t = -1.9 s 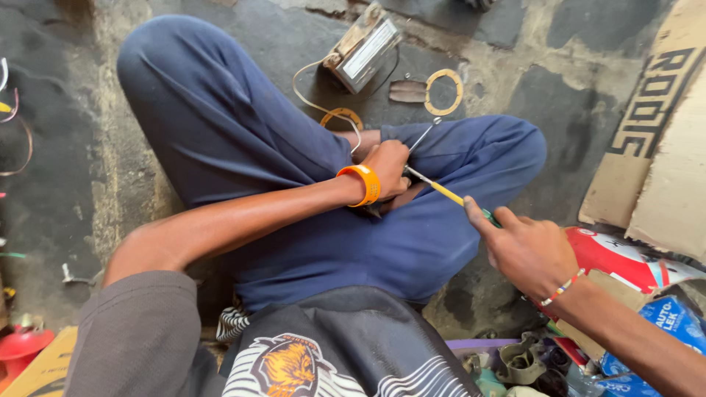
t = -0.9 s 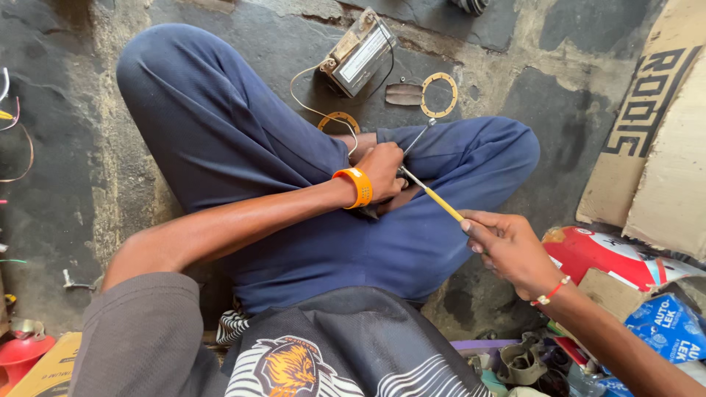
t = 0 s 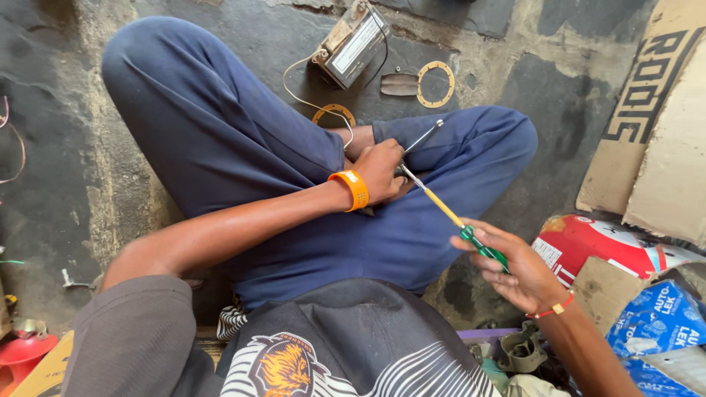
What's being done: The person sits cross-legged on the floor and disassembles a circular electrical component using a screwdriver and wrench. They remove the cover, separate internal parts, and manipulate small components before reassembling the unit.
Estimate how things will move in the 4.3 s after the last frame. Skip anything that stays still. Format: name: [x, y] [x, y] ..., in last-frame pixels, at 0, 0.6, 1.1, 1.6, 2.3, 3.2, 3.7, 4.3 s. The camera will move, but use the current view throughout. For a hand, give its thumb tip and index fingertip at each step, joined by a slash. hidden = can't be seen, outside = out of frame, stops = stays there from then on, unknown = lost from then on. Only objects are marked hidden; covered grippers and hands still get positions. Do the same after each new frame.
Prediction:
green-handled screwdriver with yellow shaft: [455, 218] [452, 202] [460, 211] [449, 213] [447, 196] [460, 193] [464, 187] [468, 187]
small silver wrench: [421, 139] [413, 132] [420, 137] [417, 138] [413, 134] [419, 104] [417, 102] [429, 108]
black horn body with diaphragm: [388, 181] [383, 183] [388, 176] [384, 180] [383, 179] [389, 151] [390, 147] [399, 152]
left hand: [402, 177]/[397, 163] [399, 174]/[390, 159] [402, 174]/[395, 158] [400, 173]/[390, 160] [399, 175]/[385, 160] [407, 149]/[397, 129] [409, 147]/[398, 123] [415, 153]/[410, 130]
right hand: [479, 231]/[459, 221] [466, 226]/[460, 201] [493, 227]/[477, 215] [469, 228]/[450, 222] [482, 233]/[456, 197] [484, 209]/[462, 194] [479, 202]/[461, 185] [484, 207]/[469, 189]

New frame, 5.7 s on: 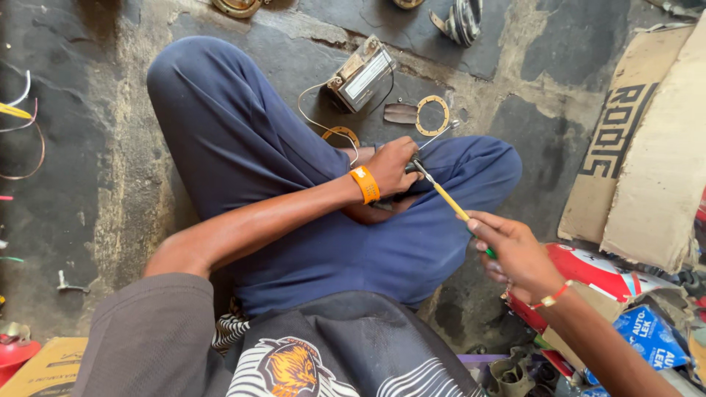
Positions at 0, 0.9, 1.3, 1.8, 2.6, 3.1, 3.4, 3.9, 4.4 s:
green-handled screwdriver with yellow shaft: [459, 212] [461, 193] [469, 214] [462, 214] [458, 201] [460, 223] [458, 218] [456, 203] [466, 221]
right hand: [475, 228]/[463, 220] [477, 222]/[473, 194] [500, 236]/[485, 218] [480, 233]/[466, 217] [489, 242]/[462, 206] [481, 243]/[467, 224] [474, 230]/[457, 222] [482, 243]/[464, 208] [496, 245]/[479, 226]

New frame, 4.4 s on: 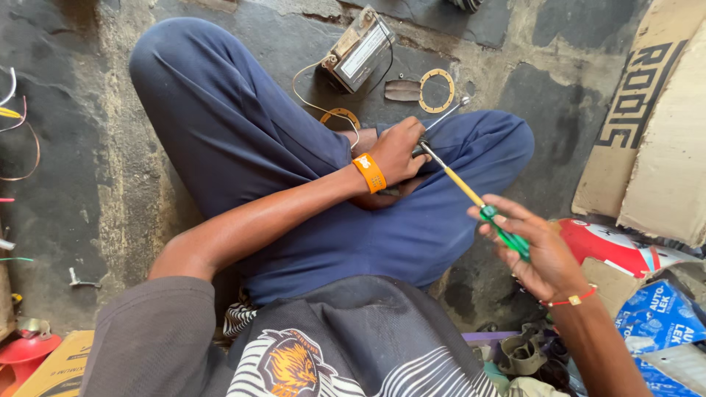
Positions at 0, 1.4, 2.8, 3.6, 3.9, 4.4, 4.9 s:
green-handled screwdriver with yellow shaft: [473, 197] [469, 206] [463, 209] [468, 200] [485, 175] [538, 32] outside
small silver wrench: [443, 116] [444, 122] [446, 124] [445, 119] [438, 103] [443, 15] [431, 2]
black horn body with diaphragm: [411, 160] [413, 163] [410, 162] [410, 159] [407, 149] [408, 85] [405, 74]
left hand: [428, 158]/[421, 138] [426, 161]/[420, 143] [424, 161]/[419, 141] [424, 159]/[418, 138] [426, 148]/[414, 130] [431, 76]/[411, 53] [429, 60]/[411, 35]
right hand: [505, 221]/[487, 203] [477, 227]/[468, 214] [478, 228]/[471, 213] [506, 219]/[486, 215] [510, 202]/[529, 188] [603, 19]/[649, 1] outside

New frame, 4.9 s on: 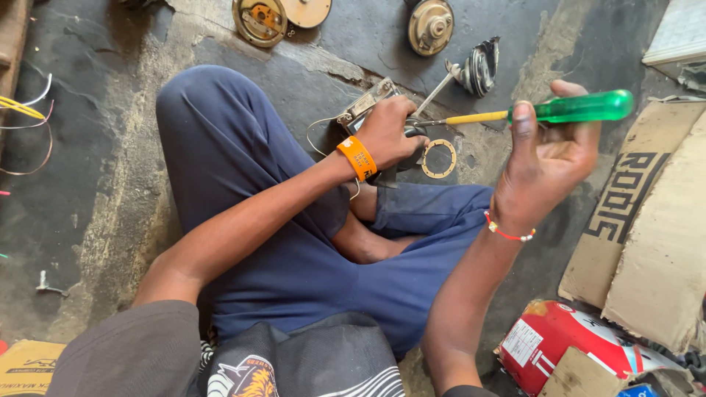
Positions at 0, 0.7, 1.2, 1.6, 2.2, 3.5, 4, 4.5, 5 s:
green-handled screwdriver with yellow shaft: [512, 115] [466, 113] [472, 124] [462, 130] [454, 131] [441, 165] [415, 140] [420, 109] [420, 109]
small silver wrench: [434, 94] [435, 87] [436, 85] [435, 86] [434, 85] [432, 81] [434, 74] [453, 118] [418, 122]
black horn body with diaphragm: [404, 148] [409, 148] [410, 146] [410, 146] [409, 147] [404, 139] [392, 123] [410, 131] [394, 174]
left hand: [427, 141]/[413, 116] [430, 138]/[413, 114] [431, 136]/[414, 113] [433, 136]/[416, 106] [430, 135]/[414, 113] [421, 127]/[413, 104] [409, 117]/[405, 96] [417, 152]/[426, 124] [416, 172]/[406, 146]
right hand: [521, 100]/[566, 80] [476, 122]/[526, 92] [464, 130]/[509, 101] [457, 120]/[486, 98] [445, 131]/[473, 115] [429, 143]/[442, 131] [400, 144]/[398, 152] [458, 114]/[420, 114] [417, 126]/[402, 122]

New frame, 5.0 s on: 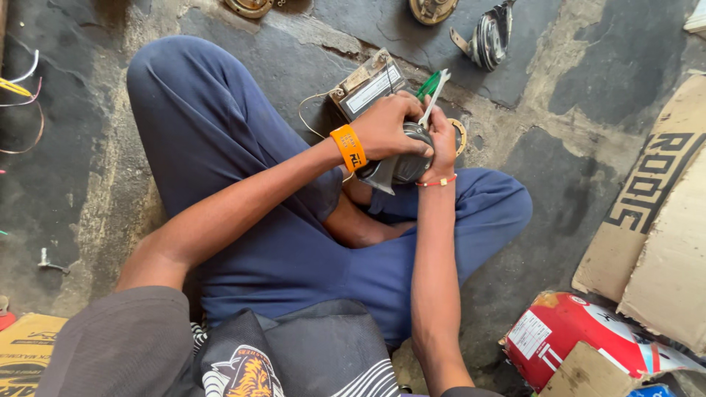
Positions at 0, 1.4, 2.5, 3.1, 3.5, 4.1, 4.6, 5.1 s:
small silver wrench: [434, 99] [480, 96] stops
black horn body with diaphragm: [405, 156] [394, 106] [428, 97] [401, 83] [417, 134] [411, 148] [414, 148] [412, 119]
round brass horn cover: [418, 132] [392, 73] [450, 82] [417, 83] [417, 119] [409, 127] [411, 128] [417, 107]
left hand: [428, 154]/[419, 125] [411, 81]/[404, 59] [422, 133]/[412, 115] [419, 91]/[425, 73] [419, 114]/[437, 104] [409, 103]/[421, 101] [422, 99]/[428, 109] [404, 90]/[407, 90]
right hand: [433, 104]/[416, 99] [422, 112]/[413, 83] [422, 106]/[467, 89] [434, 124]/[438, 115] [474, 107]/[459, 97] [443, 113]/[436, 109] [444, 112]/[440, 115] [425, 118]/[441, 103]

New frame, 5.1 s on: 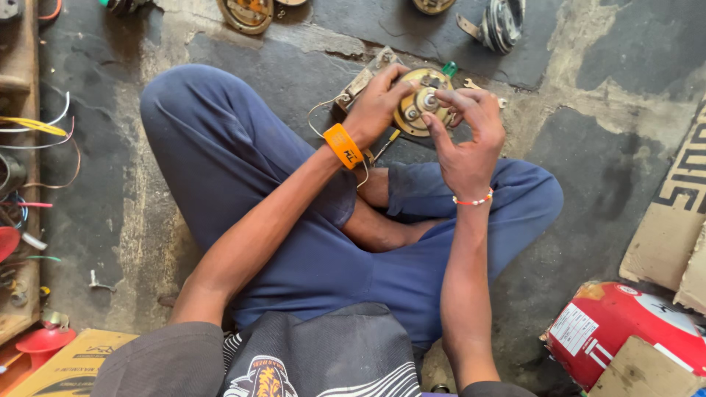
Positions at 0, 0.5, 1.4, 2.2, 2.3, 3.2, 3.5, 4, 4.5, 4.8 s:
black horn body with diaphragm: [422, 115] [421, 126] [418, 120] [416, 112] [414, 111] [414, 110] [411, 101] [382, 73] [322, 50] [316, 70]
round brass horn cover: [424, 103] [423, 116] [447, 112] [509, 107] [511, 107] [500, 103] [491, 104] [497, 100] stops
left hand: [411, 86]/[415, 85] [412, 76]/[422, 97] [406, 67]/[437, 98] [395, 63]/[420, 81] [395, 59]/[418, 85] [396, 58]/[418, 85] [389, 49]/[396, 47] [358, 18]/[373, 60] [346, 9]/[327, 26] [351, 49]/[328, 45]
right hand: [429, 115]/[444, 97] [428, 114]/[434, 102] [472, 106]/[472, 103] [529, 114]/[505, 92] [528, 113]/[504, 92] [513, 109]/[492, 96] [504, 106]/[484, 94] [508, 101]/[483, 87] stops

